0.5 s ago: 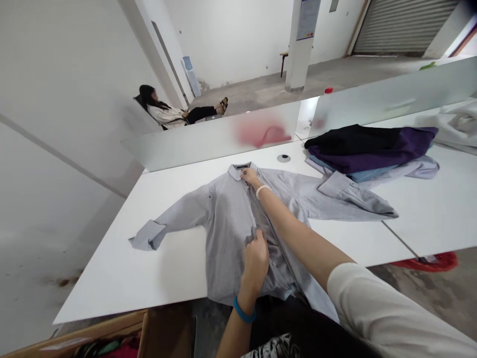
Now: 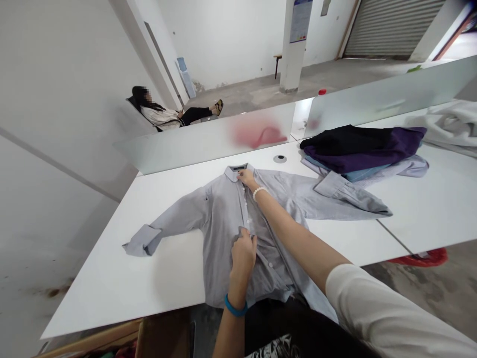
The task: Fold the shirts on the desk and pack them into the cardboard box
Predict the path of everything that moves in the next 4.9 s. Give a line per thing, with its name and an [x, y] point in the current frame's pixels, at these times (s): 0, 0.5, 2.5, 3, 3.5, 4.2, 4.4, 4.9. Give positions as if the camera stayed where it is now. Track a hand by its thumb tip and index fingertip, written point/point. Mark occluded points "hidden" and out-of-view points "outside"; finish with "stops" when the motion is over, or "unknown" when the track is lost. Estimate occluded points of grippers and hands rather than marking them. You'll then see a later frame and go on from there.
light grey button-up shirt: [247, 227] [249, 227] [258, 237] [256, 228] [257, 233] [263, 248] [262, 247] [262, 234]
left hand: [253, 237]/[249, 235] [266, 244]/[266, 234] [205, 293]/[205, 280] [151, 240]/[141, 242] [129, 296]/[123, 295] [213, 314]/[208, 308] [212, 315]/[206, 308] [268, 225]/[267, 230]

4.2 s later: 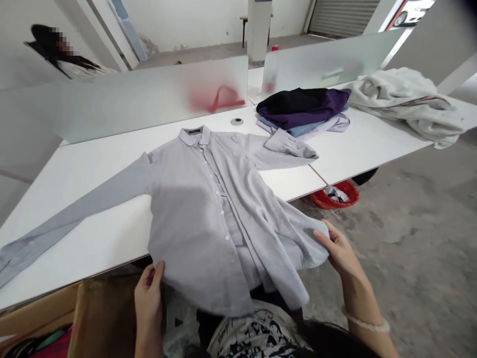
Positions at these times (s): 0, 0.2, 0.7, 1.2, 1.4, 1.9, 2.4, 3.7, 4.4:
light grey button-up shirt: [216, 201] [216, 201] [215, 189] [214, 188] [215, 192] [213, 193] [209, 191] [213, 188] [208, 192]
left hand: [166, 262]/[163, 261] [161, 261]/[158, 258] [220, 180]/[220, 185] [216, 172]/[215, 176] [202, 168]/[203, 168] [202, 149]/[202, 140] [194, 145]/[194, 137] [224, 215]/[222, 195] [216, 234]/[227, 219]
right hand: [307, 229]/[307, 232] [301, 237]/[307, 233] [247, 244]/[245, 233] [257, 245]/[251, 237] [261, 274]/[246, 264] [244, 312]/[231, 296] [243, 272]/[232, 260] [382, 139]/[373, 134] [223, 198]/[213, 196]

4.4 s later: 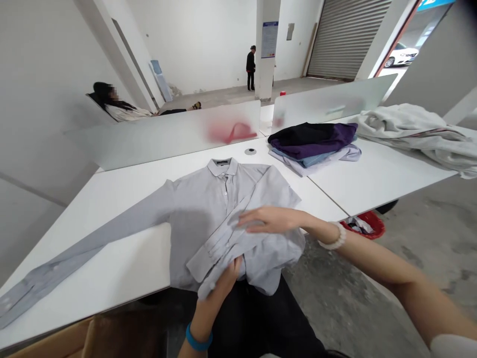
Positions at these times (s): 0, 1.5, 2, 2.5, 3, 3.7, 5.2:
left hand: [233, 268]/[244, 251] [142, 284]/[143, 277] [72, 248]/[67, 251] [78, 229]/[79, 235] unknown
right hand: [244, 229]/[233, 227] [217, 166]/[217, 165] [225, 199]/[218, 194] [226, 237]/[220, 223] [229, 230]/[223, 218] [270, 192]/[264, 196] [323, 250]/[320, 255]

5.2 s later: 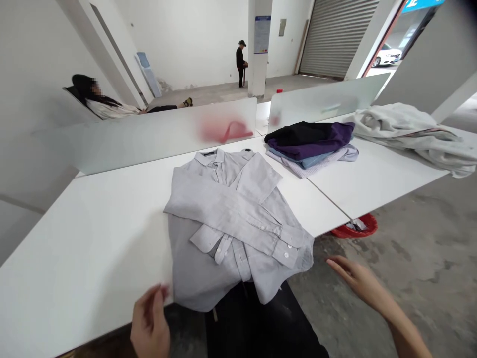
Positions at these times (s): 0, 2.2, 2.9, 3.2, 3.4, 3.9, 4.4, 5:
light grey button-up shirt: [231, 221] [225, 210] [225, 207] [223, 206] [224, 209] [226, 208] [220, 210] [218, 210]
left hand: [161, 289]/[160, 282] [202, 202]/[198, 192] [207, 224]/[199, 212] [221, 228]/[215, 214] [205, 231]/[197, 218] [205, 224]/[197, 216] [269, 171]/[264, 168] [257, 155]/[254, 155]
right hand: [327, 257]/[323, 261] [230, 186]/[232, 175] [253, 195]/[255, 181] [269, 221]/[269, 204] [283, 210]/[285, 199] [311, 222]/[310, 223] [303, 216]/[299, 212] [304, 208]/[303, 207]

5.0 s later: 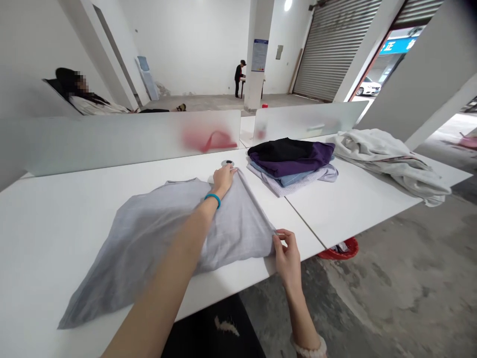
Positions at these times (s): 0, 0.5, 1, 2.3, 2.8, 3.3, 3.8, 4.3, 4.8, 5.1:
light grey button-up shirt: [183, 231] [191, 231] [189, 230] [196, 231] [188, 232] [191, 230] [193, 232] [190, 232] [189, 233] [194, 239]
left hand: [235, 170]/[233, 170] [207, 200]/[206, 189] [132, 246]/[127, 230] [165, 212]/[162, 203] [213, 246]/[215, 226] [143, 265]/[138, 246] [106, 283]/[99, 265] [193, 278]/[187, 254] [269, 280]/[258, 246] [263, 282]/[263, 258]
right hand: [276, 235]/[276, 233] [243, 241]/[240, 223] [240, 250]/[237, 232] [234, 241]/[235, 223] [230, 238]/[233, 224] [209, 217]/[204, 208] [240, 194]/[242, 186] [238, 246]/[238, 227] [259, 245]/[257, 231] [265, 262]/[266, 241]

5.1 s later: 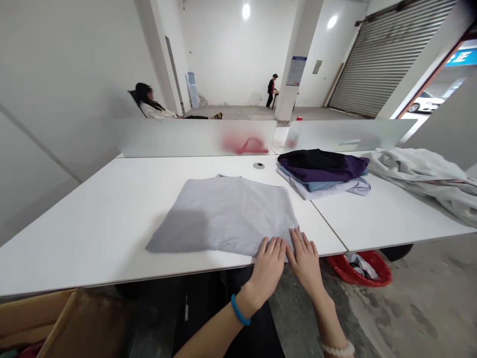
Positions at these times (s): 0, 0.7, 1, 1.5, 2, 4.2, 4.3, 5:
light grey button-up shirt: [230, 216] [248, 233] [250, 236] [223, 226] [219, 231] outside stops
left hand: [284, 260]/[286, 242] [306, 277]/[307, 265] [253, 236]/[253, 225] [195, 222]/[211, 214] [171, 242]/[163, 231] unknown
right hand: [287, 246]/[289, 231] [307, 272]/[299, 254] [308, 264]/[309, 256] [221, 227]/[226, 213] [167, 288]/[168, 257] unknown

